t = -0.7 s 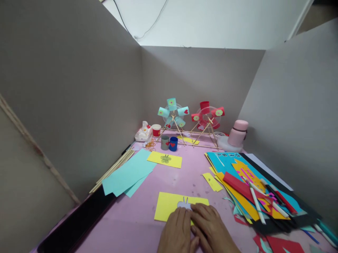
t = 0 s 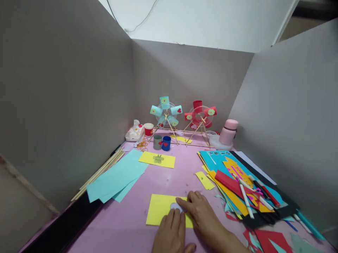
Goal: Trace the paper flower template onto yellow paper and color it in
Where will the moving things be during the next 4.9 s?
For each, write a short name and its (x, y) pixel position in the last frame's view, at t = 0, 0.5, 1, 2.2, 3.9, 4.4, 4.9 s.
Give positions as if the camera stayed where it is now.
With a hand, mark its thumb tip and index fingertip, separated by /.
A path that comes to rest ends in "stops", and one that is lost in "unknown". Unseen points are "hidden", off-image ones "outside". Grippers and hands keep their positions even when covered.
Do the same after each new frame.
white marker with green tip: (247, 200) (247, 200) (247, 200) (247, 200) (248, 194) (256, 196) (193, 212)
pale lilac paper flower template: (176, 207) (176, 207) (176, 207) (181, 205) (185, 205) (185, 205) (179, 206)
left hand: (192, 243)/(184, 214) (192, 240)/(185, 215) (190, 235)/(187, 213) (177, 212)/(184, 214) (182, 212)/(187, 207) (183, 212)/(187, 208) (178, 213)/(184, 208)
right hand: (189, 210)/(175, 202) (191, 206)/(180, 204) (189, 204)/(179, 197) (190, 217)/(187, 215) (250, 195)/(241, 194) (252, 193)/(242, 192) (186, 213)/(180, 213)

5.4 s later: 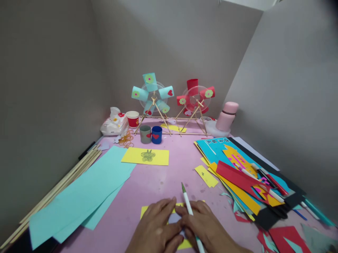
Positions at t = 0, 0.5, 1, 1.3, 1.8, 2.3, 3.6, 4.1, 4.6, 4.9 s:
white marker with green tip: (192, 219) (198, 219) (210, 215) (215, 208) (198, 217) (197, 215) (195, 215) (197, 215) stops
pale lilac paper flower template: (175, 221) (177, 223) (182, 223) (183, 223) (183, 223) (183, 224) (182, 219) (183, 219) stops
left hand: (178, 233)/(182, 227) (175, 233)/(184, 224) (180, 235)/(186, 228) (182, 232)/(187, 226) (182, 231)/(187, 224) (180, 228)/(186, 215) unknown
right hand: (182, 227)/(179, 230) (184, 229)/(179, 218) (201, 218)/(191, 214) (208, 209)/(198, 200) (191, 223)/(182, 222) (192, 230)/(179, 218) (190, 231)/(181, 220) (192, 230)/(180, 215) (191, 231)/(180, 215) (192, 231)/(180, 211)

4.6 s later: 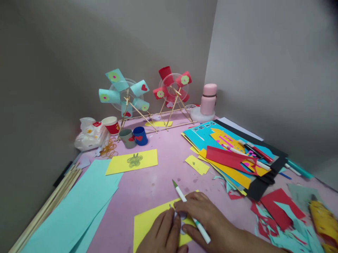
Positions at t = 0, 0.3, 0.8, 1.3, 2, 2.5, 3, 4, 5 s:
white marker with green tip: (191, 211) (191, 209) (190, 208) (190, 209) (207, 185) (204, 205) (201, 206) stops
left hand: (187, 245)/(180, 220) (185, 246)/(179, 220) (182, 243)/(179, 219) (181, 234)/(181, 221) (176, 231)/(180, 219) (176, 227)/(178, 217) stops
right hand: (188, 228)/(173, 216) (188, 228)/(173, 213) (188, 228)/(173, 211) (187, 228)/(173, 211) (193, 179)/(196, 193) (188, 205)/(189, 206) (186, 205)/(186, 207) stops

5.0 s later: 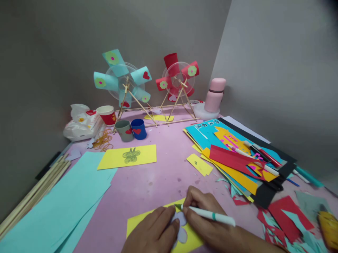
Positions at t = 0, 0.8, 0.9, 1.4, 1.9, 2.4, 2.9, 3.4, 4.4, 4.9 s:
white marker with green tip: (206, 214) (207, 215) (207, 216) (208, 217) (208, 219) (208, 218) (208, 218) (211, 216) (214, 205) (211, 213)
right hand: (189, 212)/(189, 215) (190, 215)/(189, 218) (190, 214)/(190, 218) (192, 218)/(192, 221) (189, 219)/(188, 221) (190, 218)/(189, 221) (191, 218)/(189, 221) (195, 216)/(193, 220) (195, 205)/(193, 208) (194, 215)/(192, 218)

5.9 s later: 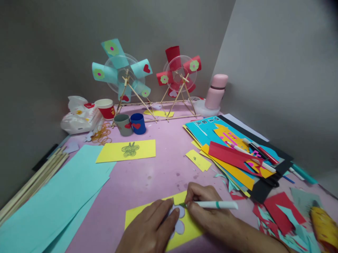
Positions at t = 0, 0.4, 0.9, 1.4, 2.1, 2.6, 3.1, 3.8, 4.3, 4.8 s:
white marker with green tip: (209, 204) (210, 204) (212, 205) (214, 206) (215, 210) (214, 208) (214, 210) (214, 210) (214, 208) (215, 214)
left hand: (167, 225)/(179, 212) (166, 226)/(178, 211) (167, 226)/(179, 212) (166, 223)/(179, 211) (166, 225)/(179, 212) (169, 227)/(182, 213) (169, 224)/(182, 213) (169, 225)/(181, 213) (170, 224)/(183, 214) (173, 223)/(190, 212)
right hand: (193, 206)/(192, 210) (196, 205)/(194, 209) (198, 208)/(195, 211) (199, 210)/(197, 212) (199, 213)/(196, 215) (198, 212)/(197, 215) (198, 216)/(198, 218) (198, 215)/(197, 219) (199, 212)/(199, 216) (198, 217)/(195, 222)

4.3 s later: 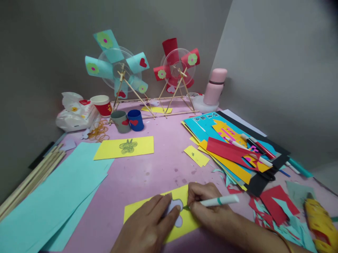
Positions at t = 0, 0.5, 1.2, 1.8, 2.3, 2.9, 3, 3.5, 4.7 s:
white marker with green tip: (211, 202) (212, 208) (209, 211) (211, 208) (210, 211) (210, 212) (211, 212) (212, 213) (214, 214)
left hand: (168, 218)/(181, 209) (171, 217)/(187, 206) (171, 218)/(187, 205) (170, 217)/(186, 205) (170, 218)/(186, 206) (169, 217)/(186, 207) (169, 217)/(186, 206) (170, 217)/(186, 204) (169, 216)/(182, 222)
right hand: (197, 207)/(196, 210) (195, 211)/(192, 216) (194, 216)/(191, 220) (196, 209)/(193, 215) (194, 214)/(190, 220) (193, 216)/(188, 222) (193, 216)/(188, 222) (196, 217)/(192, 224) (198, 220)/(197, 227)

